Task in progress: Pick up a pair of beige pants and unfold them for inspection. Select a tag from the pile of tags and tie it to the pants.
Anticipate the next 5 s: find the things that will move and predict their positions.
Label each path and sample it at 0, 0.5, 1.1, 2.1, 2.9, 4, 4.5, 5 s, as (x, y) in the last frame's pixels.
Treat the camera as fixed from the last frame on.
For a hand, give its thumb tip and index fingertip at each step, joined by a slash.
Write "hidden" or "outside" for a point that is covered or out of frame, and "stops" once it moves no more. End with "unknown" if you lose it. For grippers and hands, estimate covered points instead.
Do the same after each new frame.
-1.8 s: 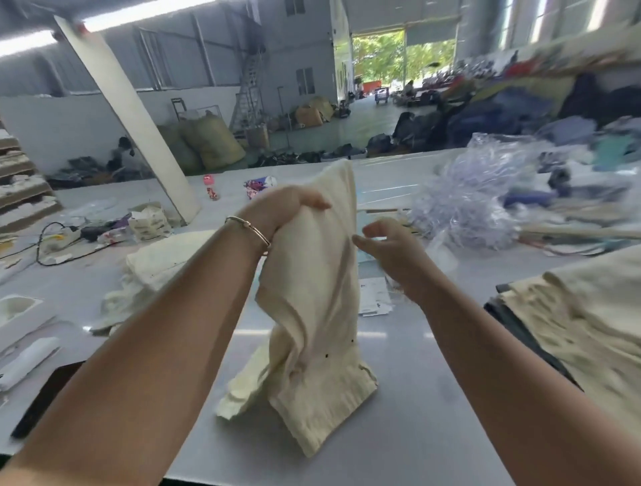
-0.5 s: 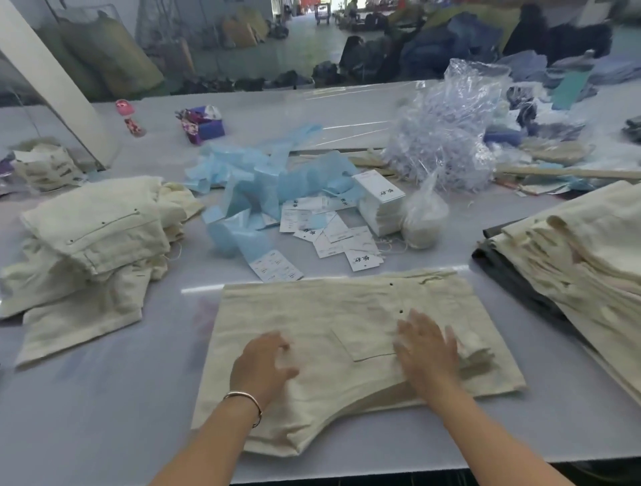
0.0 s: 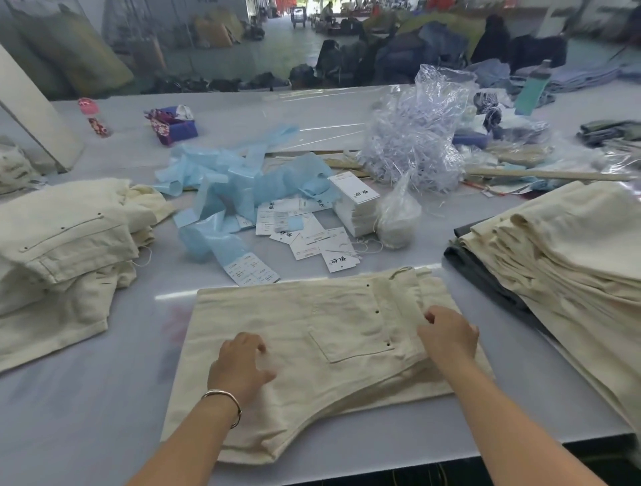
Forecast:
beige pants: (316, 356) (307, 356) (305, 358) (331, 328) stops
small white sticker label: hidden hidden hidden hidden (245, 276) (245, 272) (231, 261) (285, 243)
left hand: (274, 368)/(264, 349) (369, 329)/(350, 328) (383, 337)/(375, 326) (257, 286)/(263, 280) (232, 253)/(232, 253) (231, 250)/(233, 250) (221, 253)/(221, 255) (286, 247)/(281, 248)
right hand: (431, 329)/(430, 332) (381, 363)/(367, 355) (384, 385)/(374, 362) (304, 281)/(299, 260) (242, 259)/(240, 242) (240, 252)/(239, 247) (240, 256)/(240, 254) (299, 233)/(295, 235)

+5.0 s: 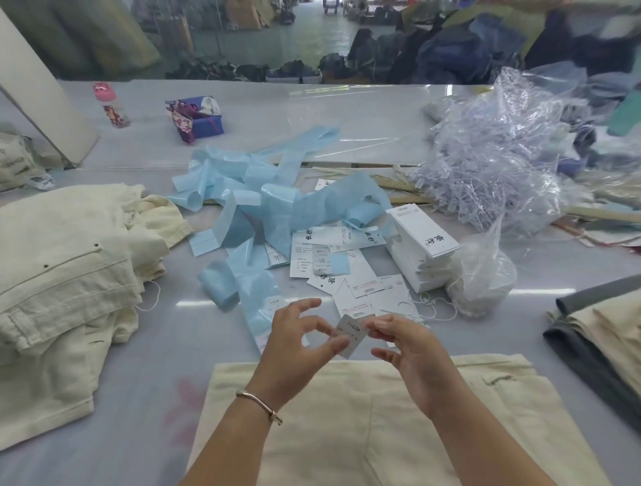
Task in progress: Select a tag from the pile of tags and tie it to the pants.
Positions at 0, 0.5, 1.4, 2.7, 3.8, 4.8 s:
white printed hang tag: (397, 303) (397, 303) (373, 299) (354, 343) (453, 404) (490, 394)
small white sticker label: (348, 336) (345, 308) (337, 259) (312, 261) (452, 386) (501, 402)
left hand: (348, 339)/(340, 339) (350, 329)/(342, 315) (374, 293)/(340, 261) (347, 310)/(320, 264) (464, 408)/(458, 409) (523, 429)/(515, 421)
right hand: (373, 328)/(363, 325) (388, 289)/(396, 285) (384, 301)/(392, 299) (357, 339)/(361, 305) (467, 445)/(465, 359) (499, 442)/(508, 358)

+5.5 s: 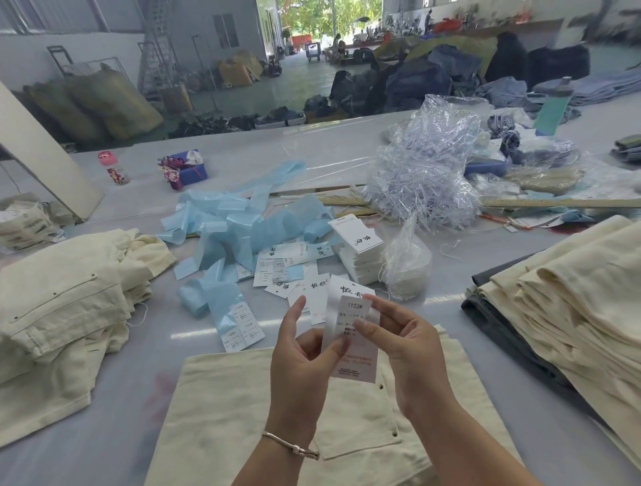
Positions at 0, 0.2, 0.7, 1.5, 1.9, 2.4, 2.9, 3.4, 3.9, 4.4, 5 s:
white printed hang tag: (352, 334) (351, 341) (355, 335) (352, 340) (347, 355) (322, 362) (305, 354) (335, 352) (354, 392) (360, 455) (407, 452)
small white sticker label: (354, 321) (350, 333) (354, 332) (351, 335) (347, 354) (322, 363) (305, 358) (324, 376) (347, 398) (351, 458) (401, 441)
thin white tag string: hidden hidden hidden hidden hidden hidden (361, 308) (351, 320) (363, 346) (379, 380) (402, 376)
left hand: (349, 340)/(306, 293) (353, 336)/(313, 286) (338, 327)/(313, 286) (359, 348)/(326, 292) (346, 338)/(350, 334) (314, 331)/(317, 336) (290, 328)/(299, 339) (335, 320)/(354, 324) (357, 350)/(371, 357) (370, 402)/(374, 415) (396, 381)/(407, 369)
right hand: (354, 326)/(362, 295) (352, 327)/(356, 305) (355, 324)/(360, 295) (350, 327)/(354, 300) (360, 321)/(355, 311) (367, 339)/(367, 329) (361, 311)/(364, 311) (356, 323)/(362, 315) (357, 355)/(350, 358) (388, 345)/(378, 349) (398, 373)/(416, 406)

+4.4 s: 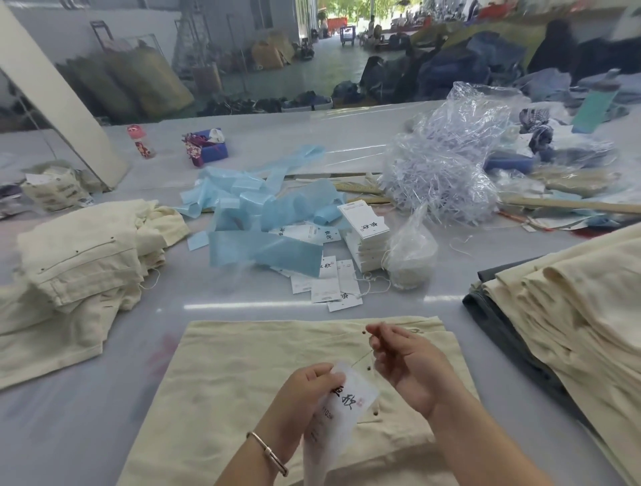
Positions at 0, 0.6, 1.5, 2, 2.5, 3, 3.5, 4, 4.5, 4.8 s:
white printed hang tag: (334, 423) (376, 423) (416, 416) (454, 432) (502, 408) (528, 415) (556, 422) stops
small white sticker label: (325, 426) (378, 418) hidden hidden hidden hidden (549, 416) stops
thin white tag string: (363, 358) (382, 354) (426, 374) (464, 380) (501, 354) (529, 332) (441, 419) (443, 420) (498, 454) (500, 458)
left hand: (351, 378)/(353, 389) (375, 358)/(387, 347) (425, 362)/(431, 344) (453, 370)/(457, 374) (497, 346)/(496, 347) (454, 434)/(446, 428) (432, 416)/(438, 418) (430, 404)/(429, 407) (484, 437)/(494, 437) (488, 447)/(506, 450)
right hand: (376, 327)/(365, 329) (379, 352)/(392, 384) (422, 374)/(436, 405) (467, 385)/(474, 405) (498, 356)/(499, 362) (531, 332)/(534, 330) (440, 424)/(442, 431) (460, 430)/(454, 425) (507, 466)/(510, 465) (504, 448)/(511, 457)

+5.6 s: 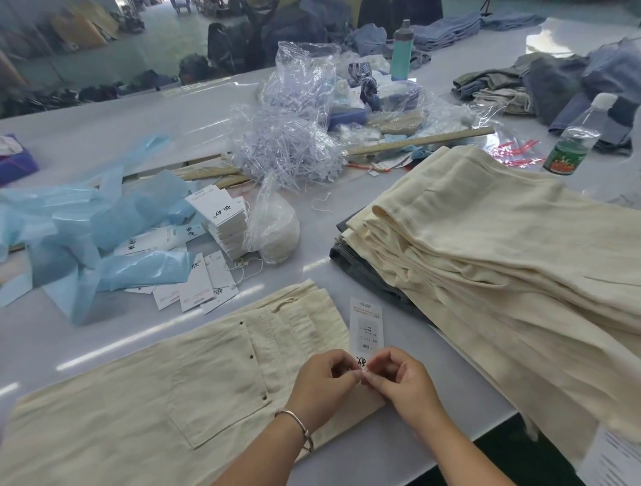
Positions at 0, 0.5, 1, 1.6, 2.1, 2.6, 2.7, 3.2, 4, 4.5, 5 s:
beige pants: (185, 406) (185, 406) (185, 406) (185, 406) (182, 437) outside outside outside (615, 213) (549, 206) (549, 206)
white printed hang tag: (367, 334) (367, 334) (373, 333) (371, 407) hidden hidden hidden hidden hidden hidden hidden
left hand: (362, 371)/(362, 375) (364, 374)/(363, 376) (361, 381)/(354, 380) (221, 378)/(214, 366) outside (74, 449)/(55, 445) (117, 402)/(108, 402) outside (508, 236)/(492, 233) (370, 198)/(374, 197) outside
right hand: (362, 376)/(369, 370) (364, 378)/(369, 372) (359, 383)/(360, 371) (269, 332)/(274, 307) (204, 381)/(225, 326) (230, 391)/(274, 387) (259, 395)/(312, 396) unknown

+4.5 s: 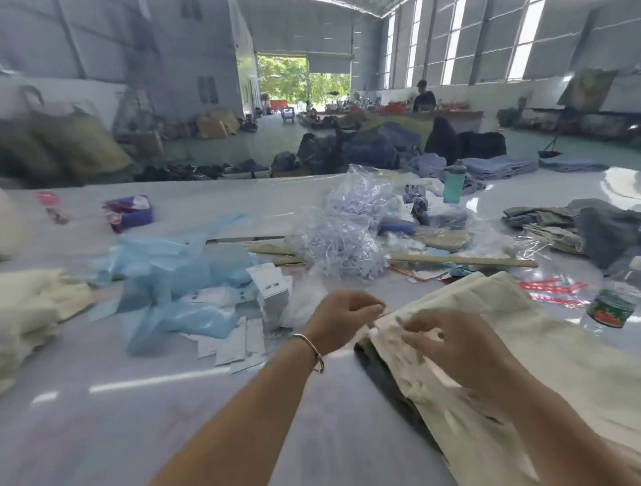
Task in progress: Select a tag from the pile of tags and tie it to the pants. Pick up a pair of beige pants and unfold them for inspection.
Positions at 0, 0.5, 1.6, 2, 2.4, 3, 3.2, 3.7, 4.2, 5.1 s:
beige pants: (20, 316) (20, 316) outside outside outside outside outside outside (158, 302) (212, 435)
left hand: (379, 310)/(383, 310) outside outside outside outside outside outside outside (52, 244)/(92, 243) outside
right hand: (400, 333)/(400, 334) (3, 371)/(0, 377) outside outside outside outside outside outside/(15, 356) (96, 364)/(134, 299) (249, 438)/(268, 402)

